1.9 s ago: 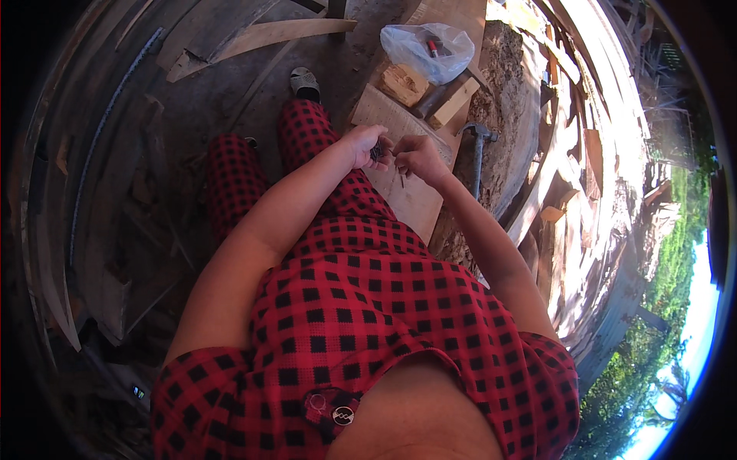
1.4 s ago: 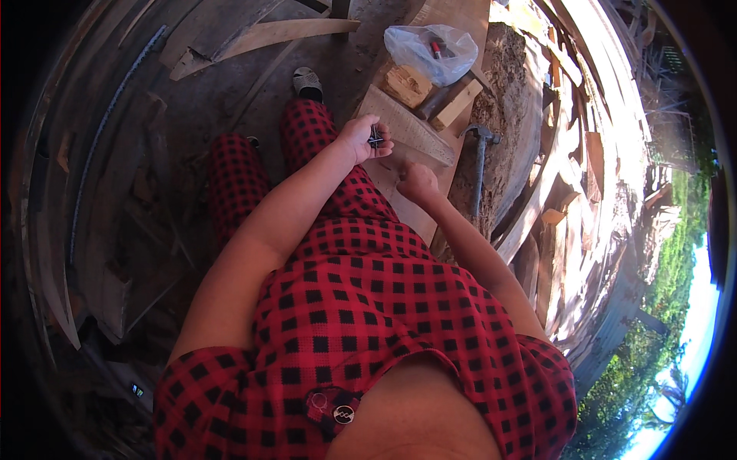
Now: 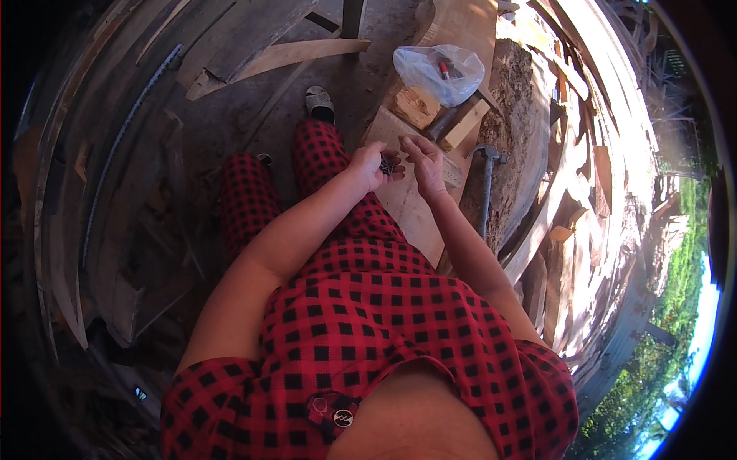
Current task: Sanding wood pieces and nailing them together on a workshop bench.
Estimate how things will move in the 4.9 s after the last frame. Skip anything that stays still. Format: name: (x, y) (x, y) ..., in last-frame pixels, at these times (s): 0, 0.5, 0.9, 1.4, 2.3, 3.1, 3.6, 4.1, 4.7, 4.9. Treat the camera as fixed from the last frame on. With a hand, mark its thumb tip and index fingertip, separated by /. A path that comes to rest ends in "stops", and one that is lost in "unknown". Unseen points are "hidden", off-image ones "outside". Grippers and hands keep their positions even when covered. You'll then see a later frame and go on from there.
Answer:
bunch of small dark nails: (386, 166) (411, 149) (431, 136) (454, 122) hidden hidden hidden hidden hidden hidden
wide wedge-shaped wooden block: (412, 141) (412, 141) (412, 141) (412, 141) (412, 141) (408, 170) (407, 176) (399, 175) stops
left hand: (385, 142)/(397, 152) (419, 140)/(421, 154) (412, 132)/(405, 152) (376, 128)/(387, 147) (362, 104)/(359, 106) (385, 164)/(364, 151) (391, 168)/(369, 156) (391, 170)/(372, 158) (391, 166)/(378, 160) (390, 169)/(378, 163)
right hand: (405, 144)/(402, 143) (419, 159)/(406, 156) (416, 164)/(403, 164) (458, 104)/(447, 104) (456, 100)/(453, 100) (431, 208)/(440, 181) (391, 136)/(389, 128) (391, 134)/(393, 126) (394, 130)/(395, 127) (396, 129)/(394, 123)

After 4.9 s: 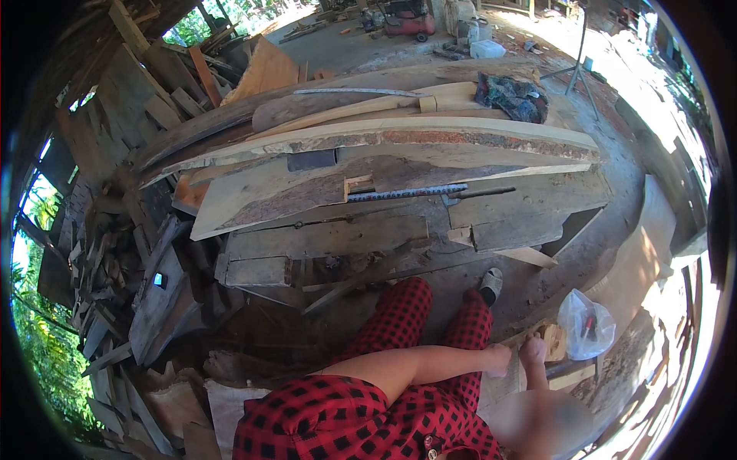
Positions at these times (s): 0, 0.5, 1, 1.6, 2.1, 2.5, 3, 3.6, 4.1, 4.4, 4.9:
wide wedge-shaped wooden block: (504, 379) (519, 383) (516, 386) (510, 386) (518, 382) (513, 379) (510, 368) (510, 382) (513, 368) (529, 380) (524, 385)
left hand: (500, 370)/(496, 360) (505, 368)/(501, 342) (506, 368)/(500, 346) (513, 360)/(516, 335) (470, 272)/(473, 272) (434, 263)/(439, 269) (451, 280)/(443, 264) (449, 313)/(449, 298) (449, 310)/(447, 291) (442, 311)/(443, 294) (445, 314)/(445, 300)
right hand: (526, 343)/(527, 338) (573, 325)/(574, 323) (545, 398)/(557, 395) (483, 424)/(520, 414) (488, 419)/(522, 412) (490, 419)/(522, 409) (498, 412)/(524, 400) (500, 422)/(530, 410) (504, 399)/(523, 384) (532, 401)/(536, 393) (515, 400)/(531, 395)

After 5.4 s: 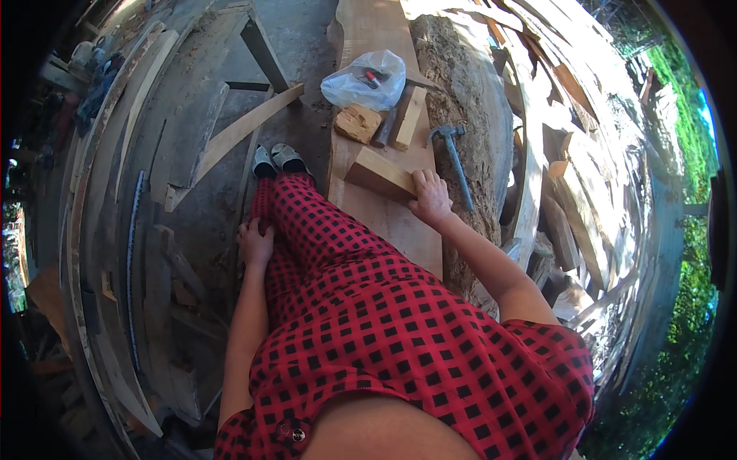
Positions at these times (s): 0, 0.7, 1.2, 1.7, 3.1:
wide wedge-shaped wooden block: (382, 176) (441, 124) (469, 94) (477, 100) (457, 99)
right hand: (415, 200)/(416, 177) (449, 145)/(462, 133) (481, 123)/(489, 103) (486, 110)/(488, 101) (453, 171)/(461, 158)

